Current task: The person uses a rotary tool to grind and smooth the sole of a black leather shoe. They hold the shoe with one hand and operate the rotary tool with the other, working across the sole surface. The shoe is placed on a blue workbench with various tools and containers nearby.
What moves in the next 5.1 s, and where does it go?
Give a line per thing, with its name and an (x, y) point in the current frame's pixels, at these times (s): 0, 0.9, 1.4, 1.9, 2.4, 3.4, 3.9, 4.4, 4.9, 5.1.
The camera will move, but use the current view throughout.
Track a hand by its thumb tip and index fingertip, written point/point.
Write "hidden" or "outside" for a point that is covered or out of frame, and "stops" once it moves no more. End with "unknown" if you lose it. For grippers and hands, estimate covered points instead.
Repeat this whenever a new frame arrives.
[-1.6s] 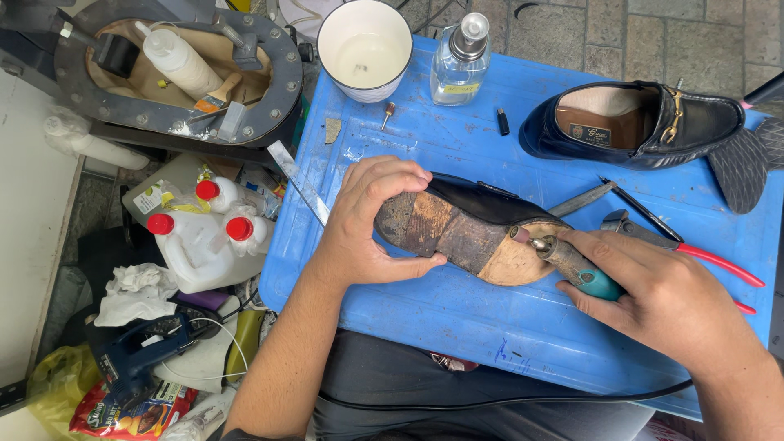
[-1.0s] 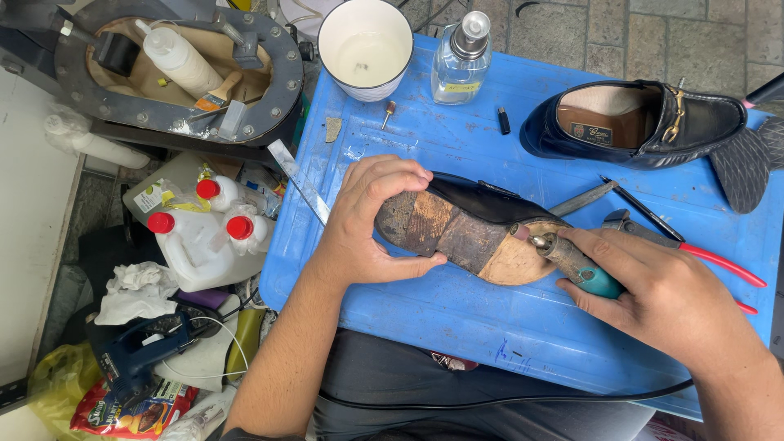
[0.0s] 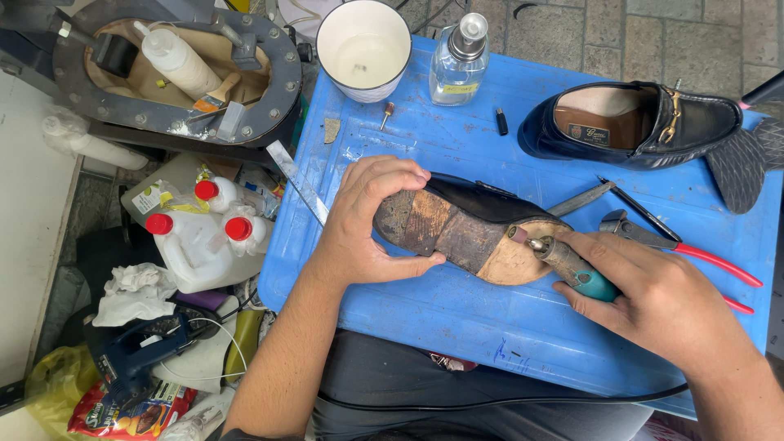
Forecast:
black leather shoe with worn tan sole: (470, 233) (470, 231) (469, 231) (469, 230) (473, 225) (481, 217) (484, 211) (467, 211) (462, 216) (460, 213)
teal Makita rotary tool: (583, 273) (567, 296) (569, 293) (568, 287) (562, 299) (590, 259) (593, 261) (588, 260) (581, 265) (581, 263)
right hand: (561, 294)/(570, 237) (540, 312)/(542, 253) (543, 311)/(546, 253) (538, 305)/(548, 251) (533, 314)/(537, 261) (601, 219)/(569, 194) (608, 223)/(574, 195) (603, 224)/(567, 197) stops

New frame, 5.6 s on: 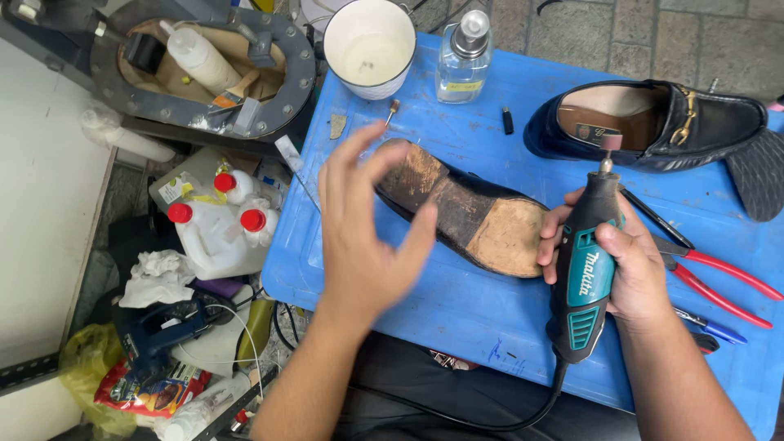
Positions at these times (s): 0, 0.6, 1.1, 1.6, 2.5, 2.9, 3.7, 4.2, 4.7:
teal Makita rotary tool: (586, 267) (589, 268) (587, 267) (604, 266) (569, 281) (570, 280) (564, 292) (567, 281) (564, 294)
left hand: (438, 222)/(416, 169) (466, 256)/(474, 248) (446, 224)/(410, 189) (422, 176)/(410, 141) (421, 176)/(408, 145) stops
right hand: (606, 228)/(573, 198) (606, 230)/(571, 196) (603, 231)/(570, 198) (573, 283)/(582, 221) (548, 301)/(540, 236) (552, 301)/(545, 237) (549, 309)/(539, 248) (550, 304)/(543, 244) (545, 318)/(531, 255)

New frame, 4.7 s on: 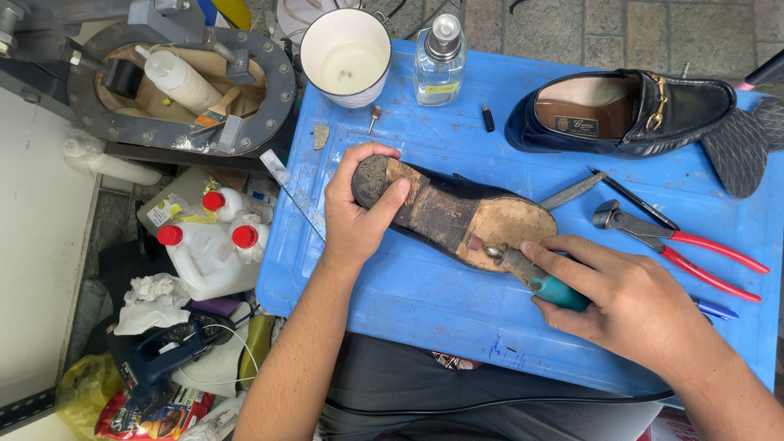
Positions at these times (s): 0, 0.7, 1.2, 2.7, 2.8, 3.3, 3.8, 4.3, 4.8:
black leather shoe with worn tan sole: (452, 216) (459, 206) (468, 212) (472, 212) (465, 216) (463, 231) (462, 230) (462, 225) (468, 208)
teal Makita rotary tool: (555, 287) (586, 292) (564, 312) (573, 304) (594, 297) (564, 301) (558, 304) (582, 306) (571, 304)
left hand: (405, 184)/(391, 155) (449, 261)/(393, 188) (449, 272)/(412, 210) (448, 273)/(413, 207) (430, 272)/(412, 200) (411, 267)/(423, 194) (411, 268)/(423, 194) (425, 272)/(405, 207) (453, 278)/(431, 219)
right hand: (539, 312)/(520, 250) (560, 314)/(581, 248) (538, 329)/(557, 263) (546, 322)/(556, 254) (567, 320)/(566, 249) (547, 331)/(519, 262) (546, 331)/(519, 268) (562, 331)/(560, 258) (546, 317)/(562, 253)

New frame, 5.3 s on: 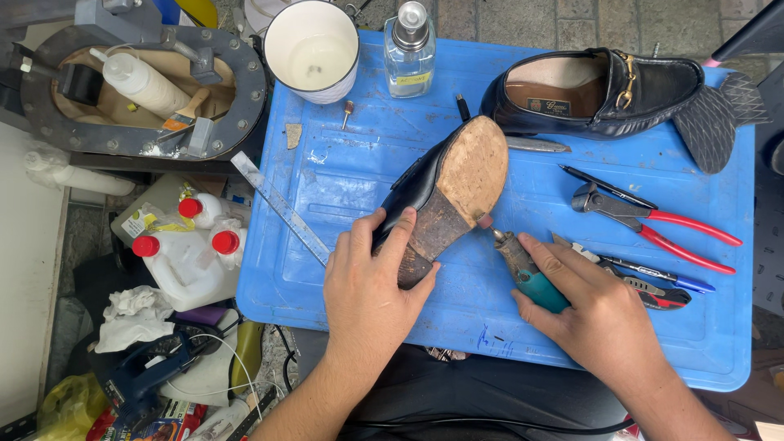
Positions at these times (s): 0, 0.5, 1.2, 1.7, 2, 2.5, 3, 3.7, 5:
black leather shoe with worn tan sole: (445, 197) (445, 197) (444, 197) (444, 197) (445, 198) (427, 226) stops
left hand: (436, 270)/(407, 212) (435, 270)/(408, 212) (436, 270)/(408, 212) (436, 271)/(407, 213) (435, 271)/(408, 211) (366, 265)/(403, 205) stops
right hand: (517, 298)/(525, 238) (517, 300)/(523, 239) (517, 300)/(522, 241) (517, 297)/(523, 238) (516, 299)/(522, 238) (527, 315)/(496, 252) (514, 311)/(481, 251) (521, 318)/(485, 256) (523, 318)/(487, 259)

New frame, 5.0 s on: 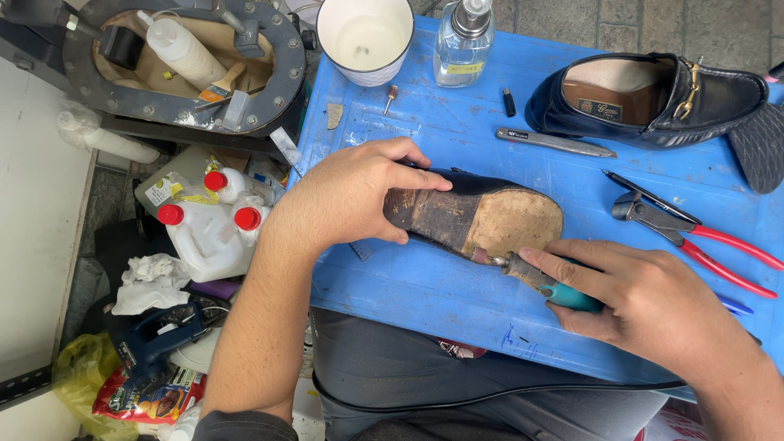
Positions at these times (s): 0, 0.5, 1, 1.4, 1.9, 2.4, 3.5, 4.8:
black leather shoe with worn tan sole: (470, 217) (471, 217) (472, 213) (468, 188) (477, 190) stops
teal Makita rotary tool: (565, 292) (570, 293) (566, 288) (592, 300) (568, 287) (562, 290) (562, 286) (563, 275)
left hand: (399, 244)/(448, 188) (400, 244)/(449, 187) (406, 250)/(446, 190) (452, 266)/(431, 199) (459, 266)/(439, 203) (460, 267)/(437, 203) (461, 267)/(438, 203) (448, 269)/(436, 200)
right hand: (556, 317)/(525, 254) (563, 320)/(532, 256) (557, 314)/(535, 248) (562, 314)/(586, 248) (545, 299)/(561, 238) (542, 300)/(556, 241) (542, 299)/(555, 239) (536, 289)/(557, 226)

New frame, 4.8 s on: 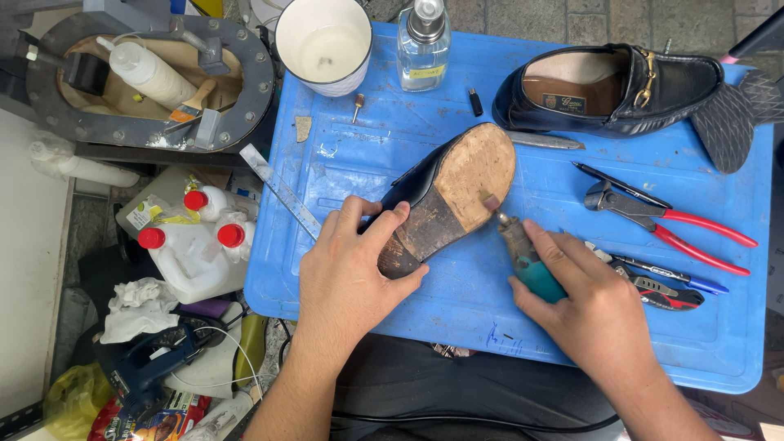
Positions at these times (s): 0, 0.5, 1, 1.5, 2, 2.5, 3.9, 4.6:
black leather shoe with worn tan sole: (441, 198) (439, 200) (436, 206) (435, 206) (436, 204) (435, 204) (435, 204) (424, 214)
teal Makita rotary tool: (535, 272) (530, 280) (546, 274) (527, 300) (555, 283) (540, 293) (526, 300) (571, 276)
left hand: (424, 276)/(405, 209) (416, 276)/(402, 207) (405, 276)/(396, 210) (406, 275)/(398, 209) (407, 275)/(397, 209) (406, 276)/(396, 210) (403, 275)/(394, 207) (391, 275)/(377, 202)
right hand: (511, 287)/(525, 224) (508, 293)/(519, 232) (521, 287)/(535, 225) (508, 307)/(519, 247) (529, 291)/(547, 230) (521, 300)/(531, 240) (507, 313)/(518, 250) (542, 294)/(556, 228)

